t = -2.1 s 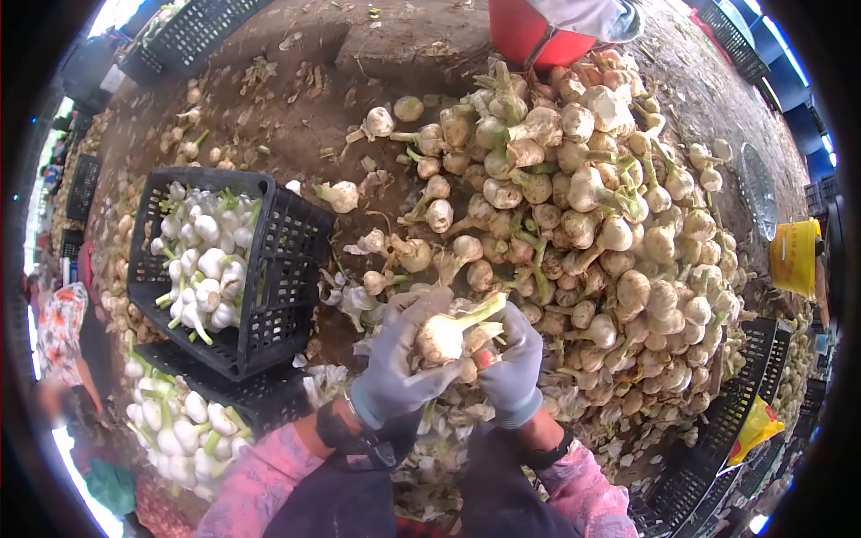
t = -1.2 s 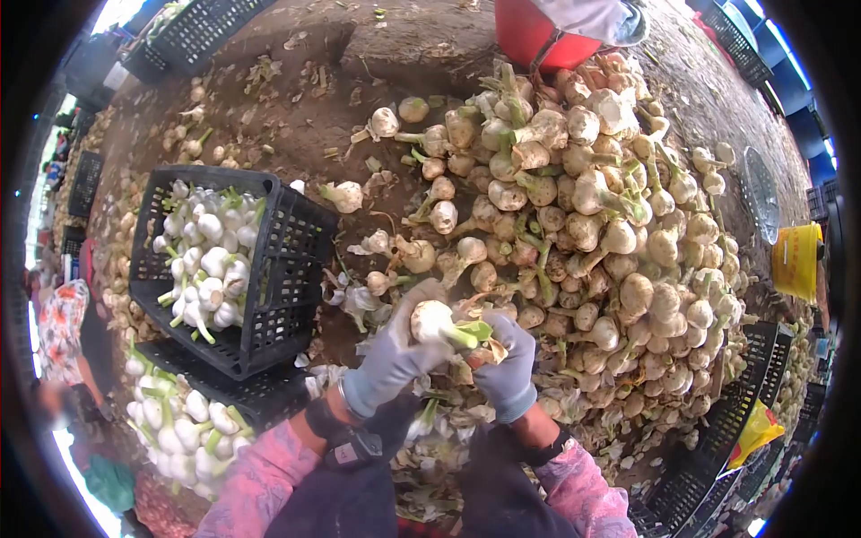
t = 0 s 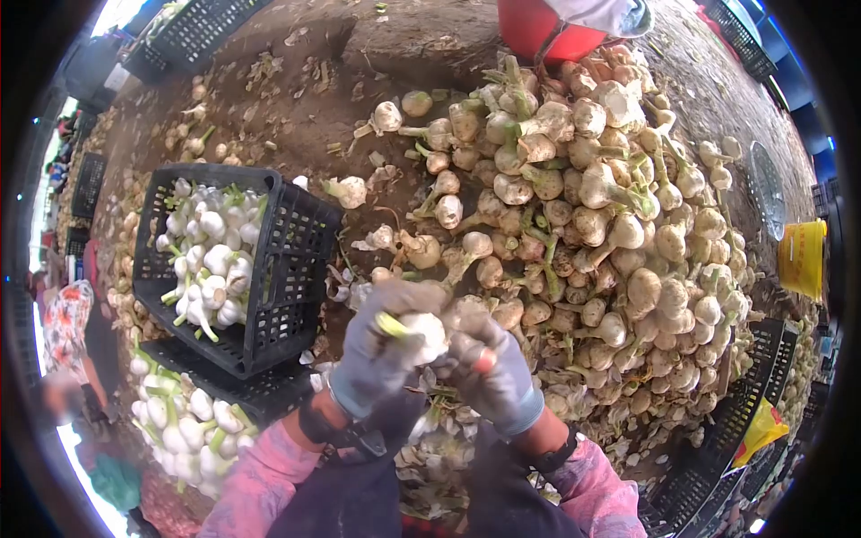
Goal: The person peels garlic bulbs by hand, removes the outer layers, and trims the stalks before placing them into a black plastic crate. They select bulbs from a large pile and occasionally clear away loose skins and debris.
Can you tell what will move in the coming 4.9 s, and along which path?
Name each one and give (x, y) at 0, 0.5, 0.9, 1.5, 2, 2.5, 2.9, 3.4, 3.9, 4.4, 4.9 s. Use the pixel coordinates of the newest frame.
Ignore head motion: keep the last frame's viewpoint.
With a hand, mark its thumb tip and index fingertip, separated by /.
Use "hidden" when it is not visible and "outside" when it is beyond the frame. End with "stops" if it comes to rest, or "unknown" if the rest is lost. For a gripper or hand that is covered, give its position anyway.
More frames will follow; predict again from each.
large garlic bulb with green stalk: (422, 336) (424, 341) (304, 289) hidden hidden hidden hidden hidden hidden hidden hidden
garlic bulb with thick green stalk: hidden hidden hidden (428, 296) (421, 319) (418, 353) (429, 370) (445, 339) (445, 338) (478, 329) (190, 284)
left hand: (423, 341)/(431, 304) (397, 317)/(406, 331) (258, 257)/(276, 266) (430, 316)/(411, 259) (443, 343)/(425, 283) (396, 339)/(441, 332) (425, 379)/(452, 355) (430, 363)/(439, 337) (417, 362)/(429, 344) (349, 299)/(336, 295) (380, 257)/(382, 225)
right hand: (461, 340)/(445, 324) (453, 342)/(459, 330) (449, 397)/(417, 372) (455, 297)/(450, 278) (454, 320)/(440, 310) (449, 341)/(432, 317) (462, 304)/(454, 270) (469, 361)/(462, 328) (471, 364)/(461, 332) (539, 311)/(516, 301) (410, 314)/(397, 294)

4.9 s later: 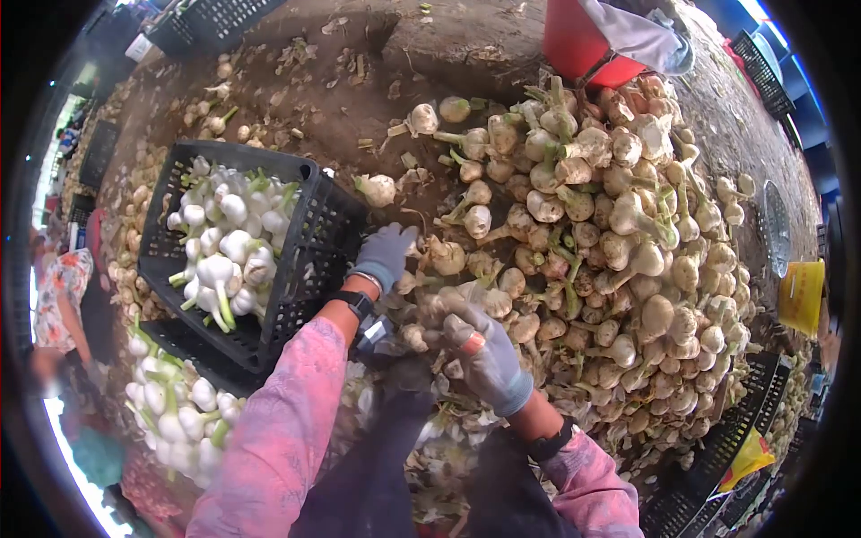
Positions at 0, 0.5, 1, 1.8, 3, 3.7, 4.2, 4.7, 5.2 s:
garlic bulb with ragged skin: (402, 243) (458, 307) (463, 321) (464, 359) (481, 339) (499, 321) (238, 242) hidden hidden
small garlic bulb with green stalk: (405, 282) (405, 282) (405, 282) (405, 282) (405, 282) (405, 282) (402, 284) (456, 326) (450, 327)
left hand: (404, 260)/(410, 228) (464, 329)/(454, 281) (472, 345)/(464, 289) (467, 354)/(481, 324) (429, 321)/(430, 303) (405, 342)/(409, 330) (404, 299)/(402, 269) (460, 345)/(459, 299) (467, 351)/(458, 296)
right hand: (451, 323)/(435, 302) (473, 303)/(468, 296) (483, 318)/(471, 310) (489, 319)/(489, 285) (507, 349)/(502, 318) (542, 312)/(526, 294) (454, 312)/(449, 285) (476, 313)/(464, 309) (478, 328)/(465, 316)

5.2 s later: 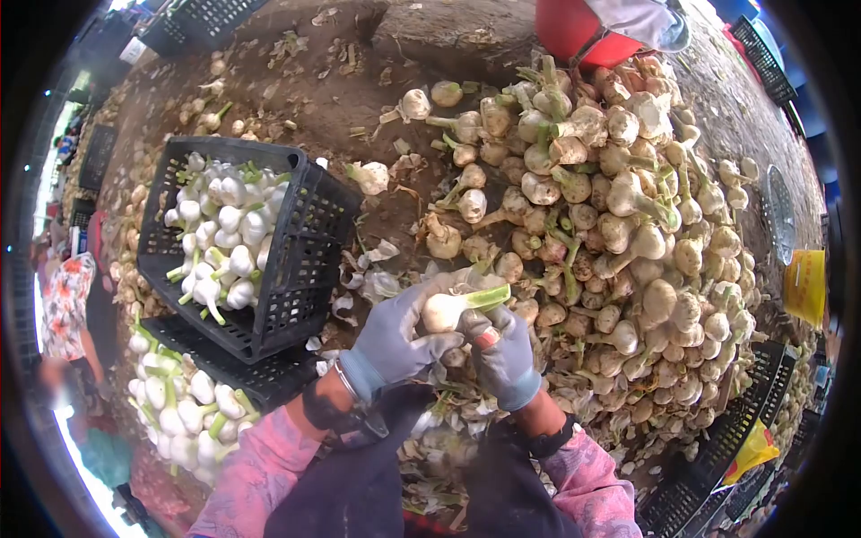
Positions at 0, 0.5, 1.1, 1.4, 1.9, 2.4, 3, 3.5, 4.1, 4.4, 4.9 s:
small garlic bulb with green stalk: (440, 313) (438, 343) (482, 294) (477, 293) (238, 219) hidden hidden hidden hidden hidden hidden
small brownish garlic bulb: (409, 324) (409, 324) (409, 324) (409, 324) (416, 325) (431, 336) hidden hidden hidden hidden hidden
pale garlic bulb with stalk: (472, 206) (472, 206) (472, 206) (472, 206) (472, 206) (472, 206) (472, 217) (450, 305) (434, 313) (432, 314) (417, 303)
left hand: (457, 337)/(448, 281) (436, 353)/(462, 334) (439, 353)/(448, 339) (382, 305)/(371, 297) (415, 340)/(420, 305) (430, 355)/(433, 289) (433, 298)/(411, 251) (461, 332)/(452, 273) (454, 348)/(428, 270) (452, 346)/(428, 269) (449, 331)/(413, 252)
right hand: (469, 314)/(456, 301) (477, 297)/(480, 252) (520, 289)/(505, 288) (526, 286)/(506, 289) (456, 304)/(452, 285) (452, 317)/(449, 309) (472, 234)/(476, 207) (459, 294)/(456, 282) (458, 314)/(449, 302) (463, 318)/(451, 297) (471, 311)/(455, 298)

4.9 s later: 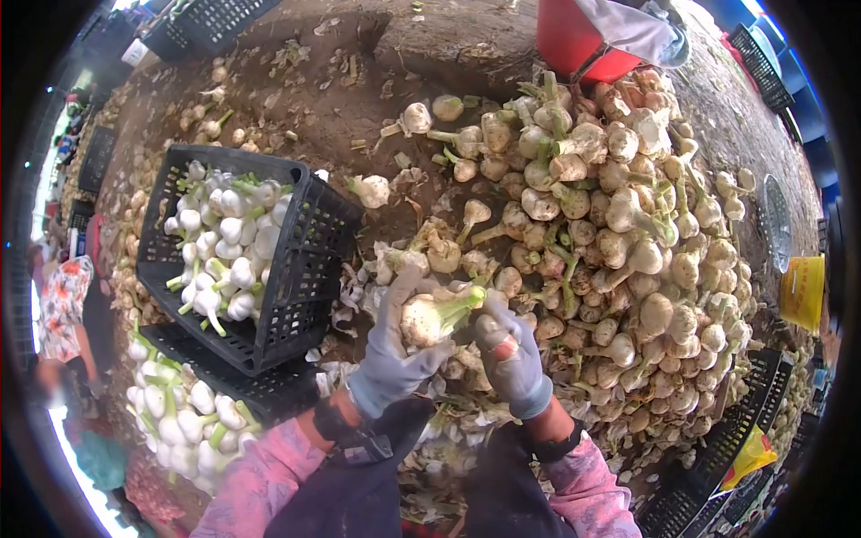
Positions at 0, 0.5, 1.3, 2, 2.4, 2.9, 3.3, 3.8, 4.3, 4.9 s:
pale garlic bulb with stalk: (421, 321) (434, 324) (437, 328) (456, 345) (461, 362) (528, 274) (464, 323) (412, 325) (147, 262) hidden
tan garlic bulb with stalk: (476, 211) (476, 211) (476, 211) (476, 211) (476, 211) (476, 211) (476, 211) (476, 211) (454, 258) (426, 315)
left hand: (452, 348)/(416, 270) (451, 343)/(429, 283) (457, 346)/(442, 285) (471, 366)/(462, 295) (463, 354)/(468, 336) (448, 411)/(458, 401) (474, 348)/(464, 287) (366, 294)/(414, 298) (132, 281)/(142, 256) (432, 346)/(414, 284)
right hand: (473, 328)/(457, 315) (462, 325)/(466, 309) (468, 331)/(473, 309) (502, 346)/(491, 318) (500, 333)/(480, 324) (573, 272)/(559, 267) (523, 300)/(498, 284) (477, 281)/(460, 269) (478, 222)/(467, 196) (447, 325)/(431, 322)

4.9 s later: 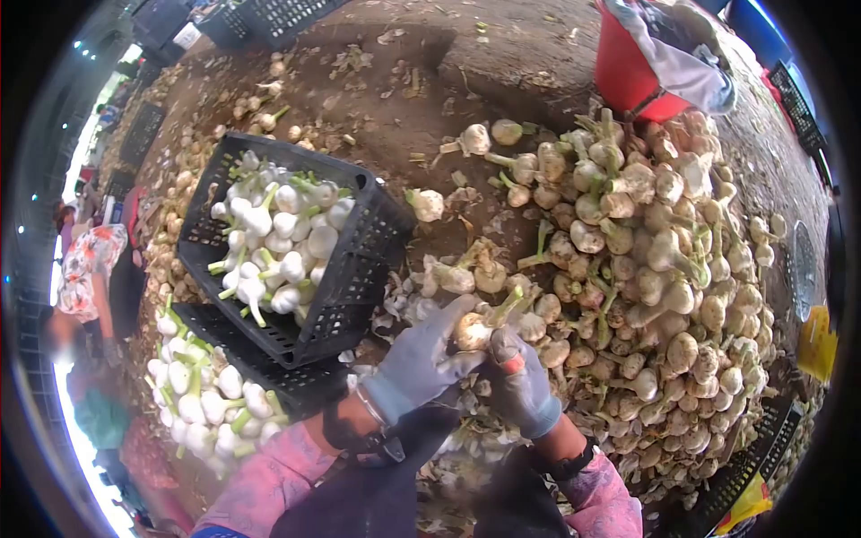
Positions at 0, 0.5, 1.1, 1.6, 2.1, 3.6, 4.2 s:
tan garlic bulb with stalk: (472, 331) (480, 344) (475, 340) (462, 346) (453, 347) (343, 307) hidden
left hand: (480, 360)/(471, 301) (494, 371)/(490, 316) (498, 368)/(487, 318) (479, 358)/(471, 318) (438, 349)/(461, 318) (308, 260)/(319, 280) (448, 198)/(427, 182)
right hand: (496, 343)/(480, 339) (506, 353)/(495, 341) (510, 350)/(509, 342) (493, 373)/(489, 371) (513, 347)/(521, 313) (443, 384)/(442, 369) (459, 384)/(454, 368)

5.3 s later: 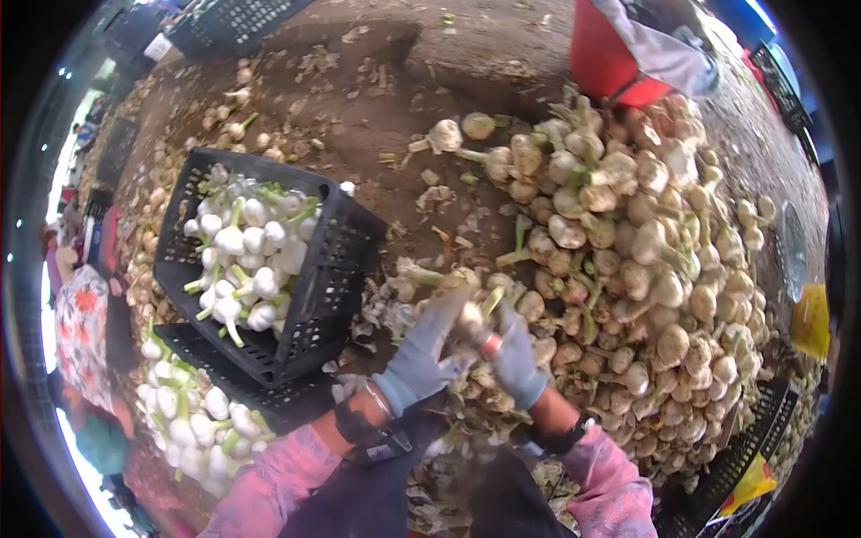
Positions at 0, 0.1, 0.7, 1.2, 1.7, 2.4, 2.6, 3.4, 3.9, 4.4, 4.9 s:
garlic bulb with loose pale skin: (471, 319) (476, 342) (486, 358) (539, 388) (551, 403) (520, 412) (500, 403) (512, 401) (518, 416) (516, 405) (512, 422)
left hand: (474, 347)/(463, 293) (491, 366)/(483, 312) (503, 381)/(494, 337) (554, 416)/(552, 371) (572, 438)/(571, 395) (509, 408)/(540, 403) (482, 382)/(523, 395) (527, 421)/(523, 391) (539, 445)/(530, 398) (536, 435)/(520, 389) (510, 416)/(532, 389)
right hand: (476, 322)/(482, 295) (503, 353)/(483, 340) (512, 374)/(501, 355) (562, 410)/(562, 385) (576, 420)/(573, 416) (572, 396)/(581, 390) (553, 416)/(564, 387) (535, 430)/(550, 398) (555, 438)/(547, 397) (537, 429)/(551, 410) (562, 389)/(566, 383)

